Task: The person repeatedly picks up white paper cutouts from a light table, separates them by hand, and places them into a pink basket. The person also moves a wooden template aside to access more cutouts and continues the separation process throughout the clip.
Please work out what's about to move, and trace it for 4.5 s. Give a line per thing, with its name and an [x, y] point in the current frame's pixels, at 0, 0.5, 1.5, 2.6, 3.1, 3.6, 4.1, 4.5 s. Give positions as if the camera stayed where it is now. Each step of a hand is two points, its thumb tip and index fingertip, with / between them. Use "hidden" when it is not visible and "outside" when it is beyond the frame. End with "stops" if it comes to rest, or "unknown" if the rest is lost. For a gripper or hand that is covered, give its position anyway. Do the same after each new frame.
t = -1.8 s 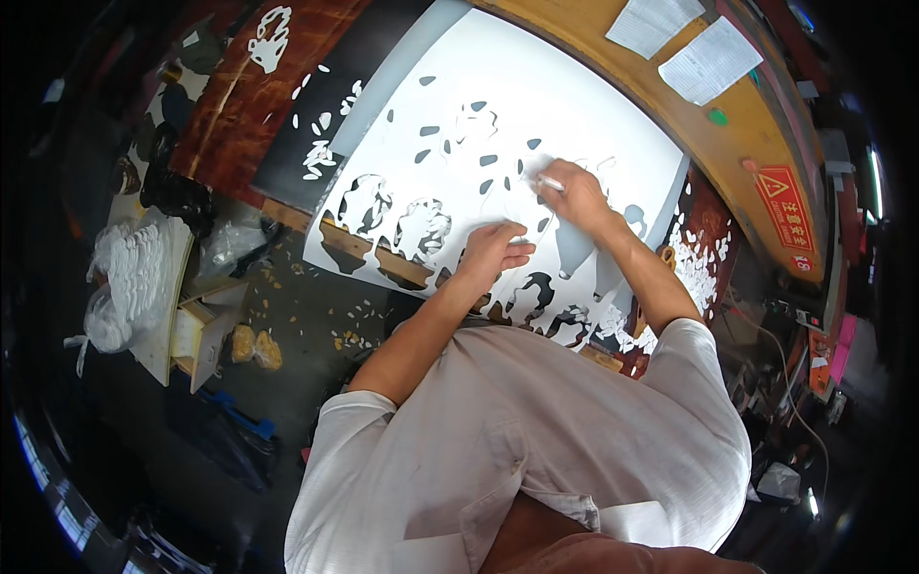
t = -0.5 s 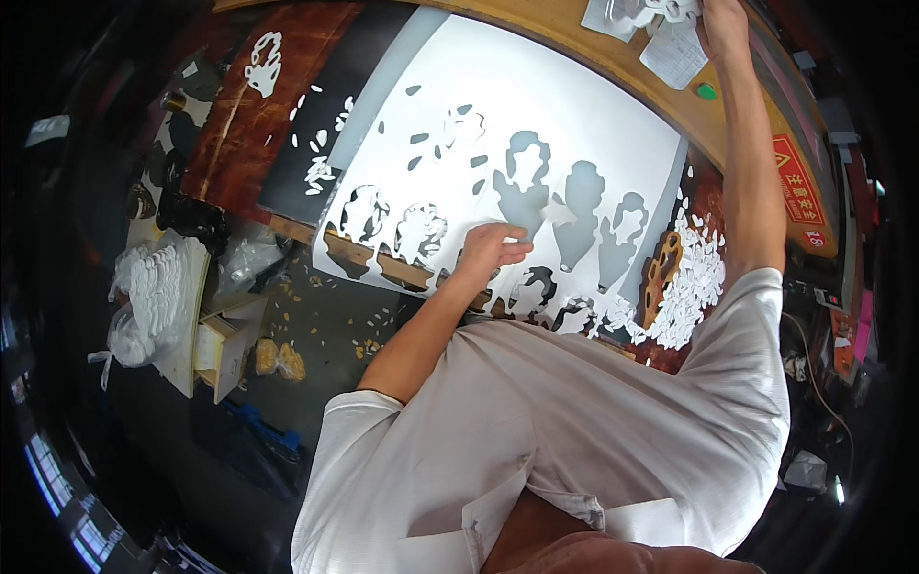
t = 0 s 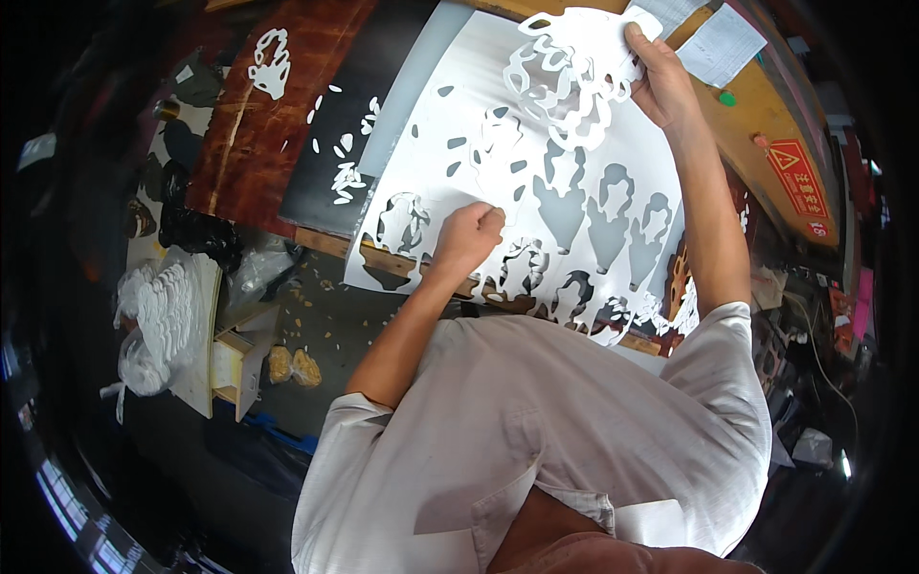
bunch of white cutouts: [577, 69] [561, 65] [557, 110] [522, 122] [528, 118] [534, 120] [541, 118] [542, 117]
left hand: [502, 216]/[499, 219] [517, 149]/[506, 146] [497, 117]/[527, 124] [491, 200]/[480, 183] [471, 186]/[463, 184] [488, 197]/[473, 190] [476, 147]/[477, 128] [502, 240]/[485, 242]
right hand: [631, 29]/[607, 28] [618, 44]/[598, 40] [606, 81]/[587, 77] [522, 131]/[515, 133] [525, 127]/[519, 128] [534, 123]/[526, 127] [549, 117]/[542, 118] [548, 116]/[542, 117]

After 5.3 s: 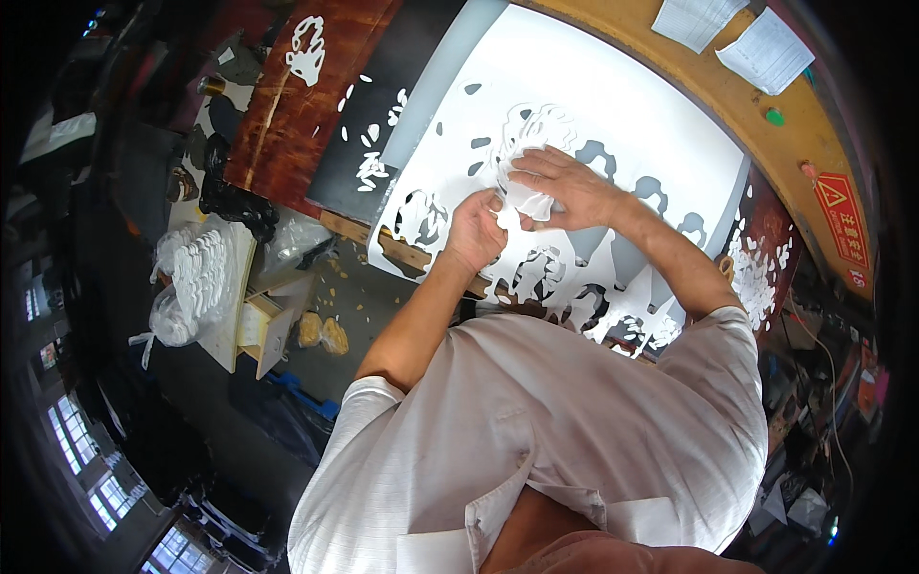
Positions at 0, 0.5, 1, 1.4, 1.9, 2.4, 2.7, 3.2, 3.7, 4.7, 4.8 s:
bunch of white cutouts: [533, 161] outside [500, 102] [505, 98] [504, 98] [529, 95] [542, 94] [538, 105] [481, 76] [466, 131] [475, 130]
left hand: [491, 187]/[494, 199] [493, 213]/[497, 215] [461, 176]/[452, 167] [450, 206]/[446, 203] [441, 178]/[445, 171] [461, 225]/[452, 217] [461, 126]/[460, 106] [462, 183]/[465, 179] [442, 202]/[452, 215] [450, 191]/[463, 179] [446, 188]/[462, 173]
right hand: [544, 206]/[514, 178] outside [511, 113]/[514, 123] [512, 110]/[516, 127] [513, 107]/[509, 124] [562, 99]/[545, 109] [581, 102]/[566, 115] [567, 112]/[554, 123] [514, 119]/[484, 90] [491, 178]/[469, 152] [506, 151]/[502, 139]

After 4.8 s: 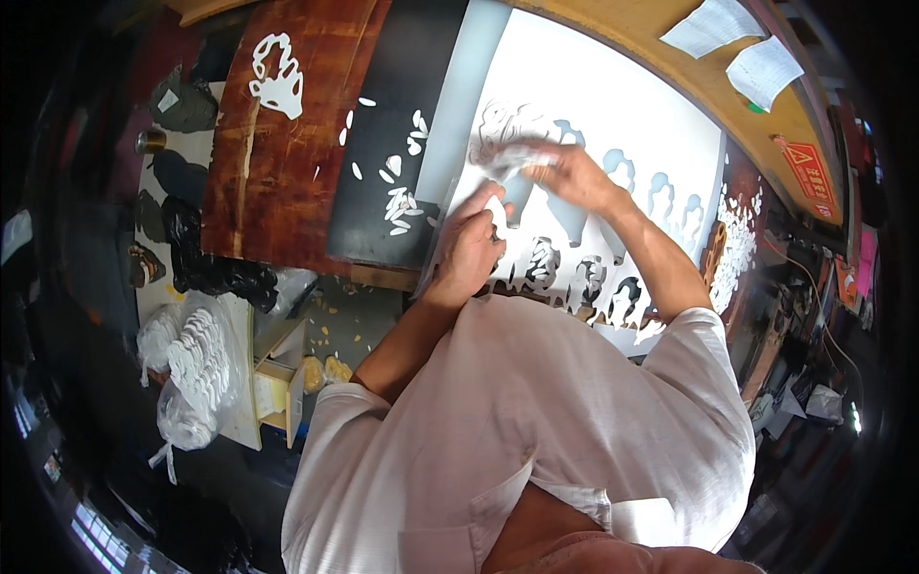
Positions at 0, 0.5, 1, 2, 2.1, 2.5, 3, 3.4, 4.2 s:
wooden cutting die template: [712, 253] [712, 253] [712, 253] [712, 253] [712, 253] [712, 253] [712, 253] [712, 253] [704, 270]
bunch of white cutouts: [513, 152] [706, 12] [438, 170] [279, 85] [281, 109] [266, 174] [269, 188] stops
large white sheet: [589, 165] [589, 165] [589, 165] [589, 165] [589, 165] [589, 165] [589, 165] [605, 227] [621, 237]
left hand: [489, 216]/[499, 197] [498, 223]/[502, 208] [392, 186]/[391, 167] [295, 292]/[305, 283] [288, 285]/[296, 276] [249, 247]/[240, 237] [363, 250]/[352, 230] [412, 263]/[410, 275] [506, 249]/[505, 224]
right hand: [539, 168]/[529, 155] [743, 31]/[732, 21] [446, 169]/[435, 150] [319, 115]/[284, 104] [318, 143]/[283, 128] [316, 202]/[300, 170] [583, 266]/[591, 246] [663, 322]/[656, 328] [698, 290]/[715, 276]

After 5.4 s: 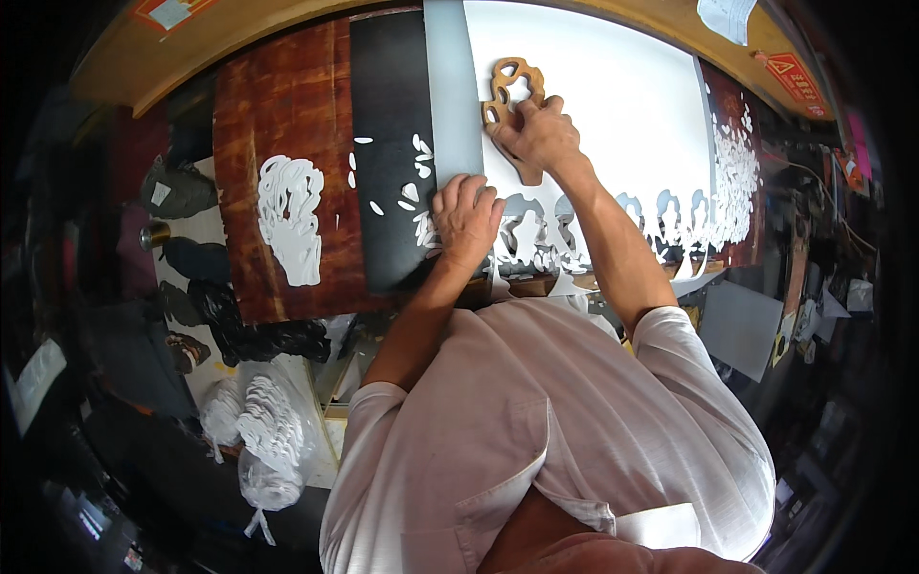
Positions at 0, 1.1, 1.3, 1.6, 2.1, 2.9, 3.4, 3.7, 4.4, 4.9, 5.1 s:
wooden cutting die template: [514, 115] [497, 141] [497, 141] hidden hidden [509, 107] [512, 121] [512, 118] [589, 93] [571, 128] [573, 137]
large white sheet: [592, 143] [600, 192] [585, 179] [557, 127] [564, 148] [599, 161] [588, 163] [588, 163] [588, 163] [588, 163] [588, 171]
red-brown wooden sliding board: [284, 172] [295, 210] [321, 146] [318, 92] [328, 107] [320, 157] [315, 174] [315, 174] [315, 174] [315, 174] [318, 212]
left hand: [502, 204]/[494, 193] [475, 252]/[466, 237] [469, 207]/[461, 193] [469, 116]/[462, 109] [481, 107]/[476, 100] [491, 202]/[486, 184] [490, 224]/[486, 208] [494, 217]/[493, 199] [503, 198]/[506, 186] [524, 234]/[529, 220] [532, 252]/[536, 240]
right hand: [490, 129]/[518, 114] [626, 180]/[627, 174] [688, 128]/[693, 130] [593, 105]/[593, 102] [574, 115]/[581, 104] [532, 122]/[542, 105] [551, 129]/[545, 129] [534, 157]/[539, 128] [588, 115]/[588, 91] [591, 155]/[597, 132] [651, 185]/[654, 171]

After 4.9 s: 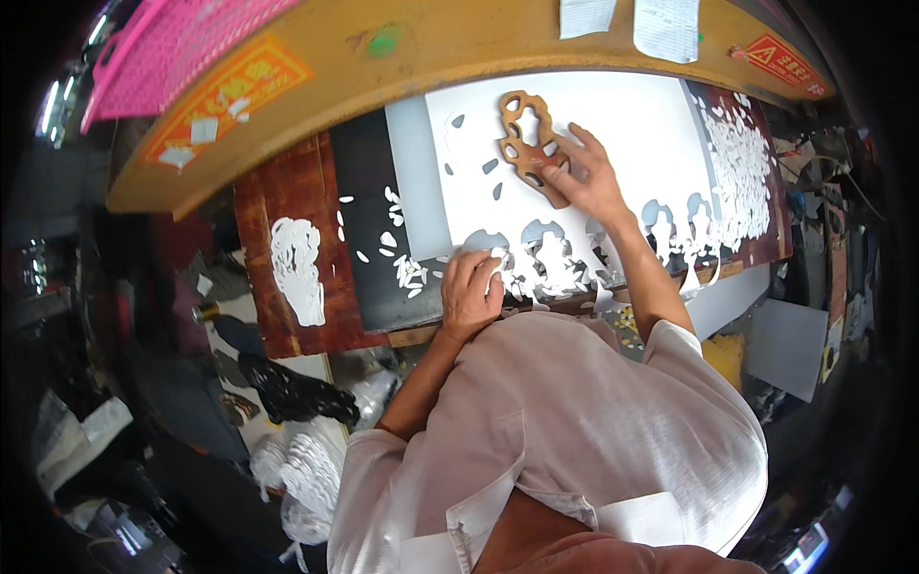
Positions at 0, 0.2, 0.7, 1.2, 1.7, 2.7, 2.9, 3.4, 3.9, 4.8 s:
wooden cutting die template: [531, 145] [534, 155] [534, 155] [534, 155] [534, 155] [635, 344] [630, 341] [637, 386] [628, 397] [615, 412]
large white sheet: [567, 179] [570, 177] [567, 241] [566, 261] [593, 303] [603, 367] [603, 367] [616, 401] [595, 419] [592, 439]
red-brown wooden sliding board: [290, 251] [303, 273] [330, 340] [326, 345] [338, 371] [368, 429] [368, 429] [427, 512] [425, 509] [435, 525]
left hand: [494, 272]/[495, 257] [508, 286]/[510, 273] [524, 300]/[515, 283] [529, 309]/[520, 301] [539, 373]/[537, 368] [565, 385]/[563, 374] [564, 382]/[565, 372] [592, 431]/[593, 422] [593, 429]/[590, 422] [596, 465]/[597, 461]
right hand: [558, 171]/[561, 142] [631, 190]/[634, 173] [711, 239]/[708, 223] [619, 282]/[622, 278] [621, 332]/[632, 305] [620, 371]/[629, 346] [616, 364]/[628, 342] [705, 389]/[718, 367] [648, 420]/[653, 409] [612, 442]/[632, 426]

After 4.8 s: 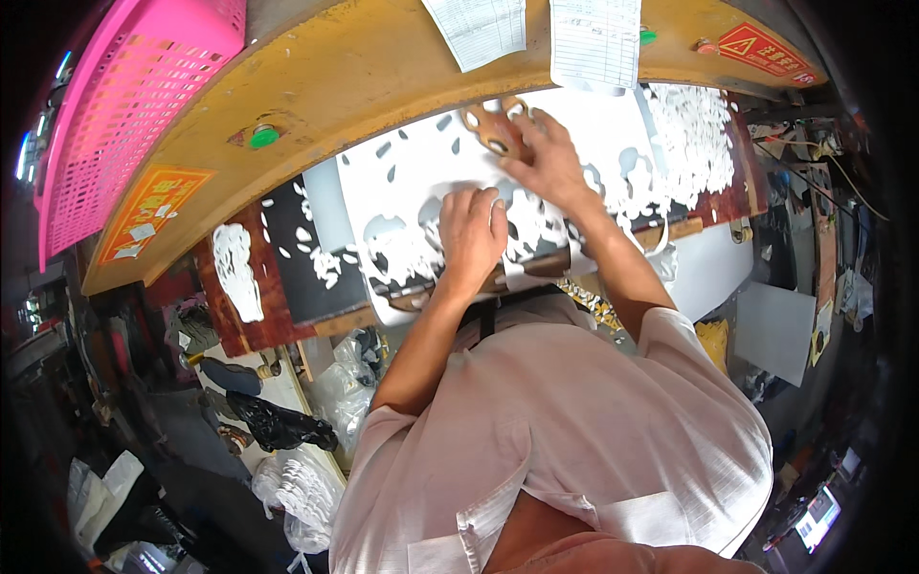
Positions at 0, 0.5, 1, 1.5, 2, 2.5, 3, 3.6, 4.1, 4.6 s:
wooden cutting die template: [501, 132] [581, 161] [563, 187] [585, 186] [577, 151] hidden hidden hidden [610, 277] [603, 314]
large white sheet: [488, 187] [498, 214] [498, 214] [498, 214] [498, 214] [523, 272] [512, 306] [517, 303] [530, 312] [529, 348]
red-brown wooden sliding board: [241, 287] [250, 317] [250, 317] [250, 317] [250, 317] [290, 413] [290, 405] [294, 414] [298, 438] [317, 461]
left hand: [499, 209]/[493, 195] [506, 254]/[508, 246] [553, 231]/[548, 216] [520, 208]/[526, 225] [480, 237]/[485, 253] [519, 322]/[518, 315] [518, 322]/[513, 319] [511, 317]/[504, 316] [539, 377]/[537, 375] [587, 381]/[587, 381]
right hand: [507, 163]/[519, 119] [588, 181]/[585, 145] [570, 187]/[563, 158] [586, 188]/[582, 163] [567, 190]/[572, 158] [648, 238]/[658, 213] [655, 296]/[688, 262] [596, 299]/[596, 291] [611, 346]/[614, 334] [599, 344]/[600, 316]

